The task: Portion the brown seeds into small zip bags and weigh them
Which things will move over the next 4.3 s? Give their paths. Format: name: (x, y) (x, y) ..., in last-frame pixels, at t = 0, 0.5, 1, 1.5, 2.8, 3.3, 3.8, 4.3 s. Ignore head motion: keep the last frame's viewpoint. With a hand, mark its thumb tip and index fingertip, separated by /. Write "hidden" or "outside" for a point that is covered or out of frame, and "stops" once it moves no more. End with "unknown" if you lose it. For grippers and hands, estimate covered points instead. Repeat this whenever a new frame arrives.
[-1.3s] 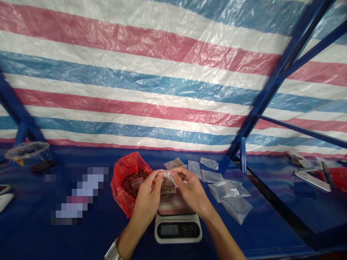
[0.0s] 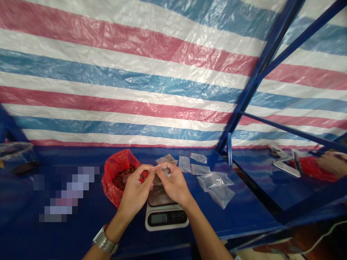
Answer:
small zip bag of seeds: (158, 176) (177, 156) (162, 156) stops
small clear zip bag: (184, 164) (184, 164) (184, 164) (184, 164) (83, 170) (110, 184) (101, 180) (105, 177)
small clear scoop cup: hidden hidden hidden hidden (123, 179) (129, 174) (125, 177) (122, 175)
left hand: (156, 169)/(157, 170) (145, 169)/(144, 161) (137, 168)/(139, 164) (146, 171)/(151, 168) (91, 161)/(88, 158) (114, 183)/(110, 182) (111, 176)/(109, 174) (106, 176)/(106, 167)
right hand: (156, 166)/(153, 170) (176, 153)/(173, 153) (160, 157)/(156, 157) (191, 164)/(185, 161) (131, 174)/(127, 174) (135, 175)/(129, 171) (132, 180)/(123, 177) (130, 176)/(124, 174)

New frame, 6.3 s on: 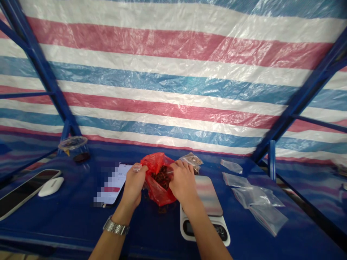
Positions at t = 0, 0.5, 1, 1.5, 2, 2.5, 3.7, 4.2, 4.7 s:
small clear zip bag: (137, 169) (139, 171) (139, 171) (149, 176) (150, 177) (150, 175) (143, 170) (153, 172) (147, 173)
small clear scoop cup: (170, 172) (166, 178) (164, 178) (157, 172) (152, 175) (164, 176) (163, 172) (158, 168) (159, 162)
red plastic bag of seeds: (159, 178) (160, 182) (158, 185) stops
left hand: (149, 167)/(147, 169) (151, 168)/(150, 170) (151, 167)/(146, 168) (154, 173)/(154, 173) (153, 176)/(156, 172) (154, 177)/(150, 173) (154, 168)/(150, 168) (157, 173)/(157, 170) (154, 173)/(151, 171)
right hand: (174, 177)/(169, 169) (170, 183)/(164, 177) (165, 182)/(159, 178) (159, 175)/(152, 170) (160, 177)/(143, 174) (172, 178)/(164, 173) (166, 174)/(160, 171) (162, 172)/(153, 167) (165, 169)/(154, 163)

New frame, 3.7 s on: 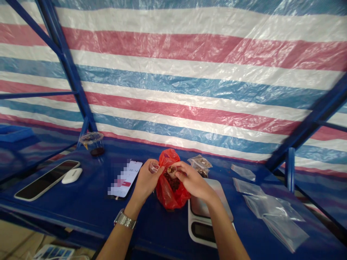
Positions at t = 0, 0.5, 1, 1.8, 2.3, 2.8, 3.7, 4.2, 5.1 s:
small clear zip bag: (153, 168) (163, 171) (157, 171) (148, 176) (150, 174) (162, 187) (150, 171) (151, 171) (164, 174)
small clear scoop cup: (172, 171) (168, 167) (169, 161) (174, 178) (172, 181) (171, 179) (170, 176) (173, 176) (170, 169)
red plastic bag of seeds: (171, 181) (171, 181) (171, 181) (171, 181) (170, 180) (170, 177) (173, 174) (173, 174) (174, 177)
left hand: (163, 167)/(159, 166) (166, 172)/(167, 169) (163, 172)/(160, 169) (158, 172)/(149, 175) (156, 175)/(154, 173) (166, 186)/(160, 186) (157, 172)/(155, 169) (162, 167)/(156, 167) (164, 173)/(167, 167)
right hand: (176, 173)/(170, 169) (171, 171)/(163, 166) (174, 168)/(164, 162) (180, 182)/(172, 173) (178, 187)/(165, 181) (180, 185)/(167, 180) (170, 179)/(166, 174) (172, 179)/(168, 174) (175, 174)/(164, 168)

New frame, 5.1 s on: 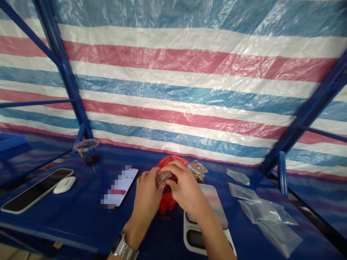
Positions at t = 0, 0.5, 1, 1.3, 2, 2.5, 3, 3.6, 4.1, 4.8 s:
small clear zip bag: (159, 181) (158, 180) (150, 186) (152, 186) (149, 185) (152, 179) (151, 181) (155, 181) stops
small clear scoop cup: (165, 176) (161, 174) (171, 183) (168, 186) (169, 183) (176, 178) (172, 183) (165, 174) (165, 176) (170, 179)
left hand: (159, 179)/(162, 173) (160, 180)/(161, 174) (154, 180)/(149, 184) (156, 189)/(154, 185) (157, 185)/(154, 182) (158, 180)/(155, 179) (160, 181)/(156, 180) (163, 179)/(162, 179) (161, 179)/(161, 180) (160, 177)/(160, 179)
right hand: (171, 180)/(159, 174) (168, 178)/(153, 172) (178, 188)/(168, 180) (174, 191)/(164, 185) (172, 185)/(165, 181) (179, 186)/(173, 178) (174, 187)/(168, 179) (170, 179)/(163, 171) (167, 179)/(159, 172) (175, 183)/(169, 178)

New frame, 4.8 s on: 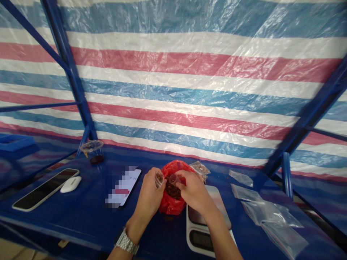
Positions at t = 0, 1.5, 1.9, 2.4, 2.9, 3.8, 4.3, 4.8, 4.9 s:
small clear zip bag: (159, 179) (168, 181) (167, 180) (166, 180) (164, 172) (195, 178) (176, 181) (180, 177) (182, 176)
small clear scoop cup: (173, 179) (181, 180) (181, 181) (180, 181) hidden hidden hidden hidden hidden
left hand: (163, 178)/(163, 180) (162, 179)/(169, 175) (164, 180)/(165, 177) (161, 178)/(165, 175) (166, 175)/(161, 166) (190, 174)/(190, 171) (178, 184)/(179, 178) (177, 176)/(176, 170) (179, 175)/(178, 169)
right hand: (178, 184)/(172, 178) (186, 185)/(178, 178) (185, 184)/(178, 178) (183, 184)/(177, 178) (171, 179)/(169, 178) (197, 165)/(192, 165) (178, 173)/(171, 173) (183, 166)/(181, 164) (186, 167)/(184, 166)

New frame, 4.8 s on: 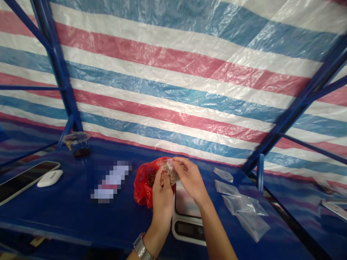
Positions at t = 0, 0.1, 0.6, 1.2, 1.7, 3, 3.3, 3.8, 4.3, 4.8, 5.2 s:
small clear zip bag: (170, 173) (172, 171) (192, 187) (195, 191) (194, 190) (195, 193) (195, 193) (186, 173) (163, 176) (157, 177) (159, 178)
left hand: (167, 172)/(166, 167) (169, 171)/(168, 165) (192, 180)/(193, 180) (195, 182)/(194, 181) (195, 179)/(193, 181) (178, 177)/(181, 178) (176, 179)/(181, 181) (181, 182)/(177, 175) (164, 180)/(170, 176) (159, 179)/(168, 174) (162, 182)/(170, 178)
right hand: (173, 163)/(171, 161) (176, 163)/(175, 162) (200, 177)/(195, 181) (200, 179)/(197, 185) (197, 179)/(193, 181) (207, 176)/(202, 179) (200, 176)/(201, 177) (185, 177)/(189, 164) (168, 175)/(160, 168) (163, 176)/(156, 169) (165, 179)/(158, 171)

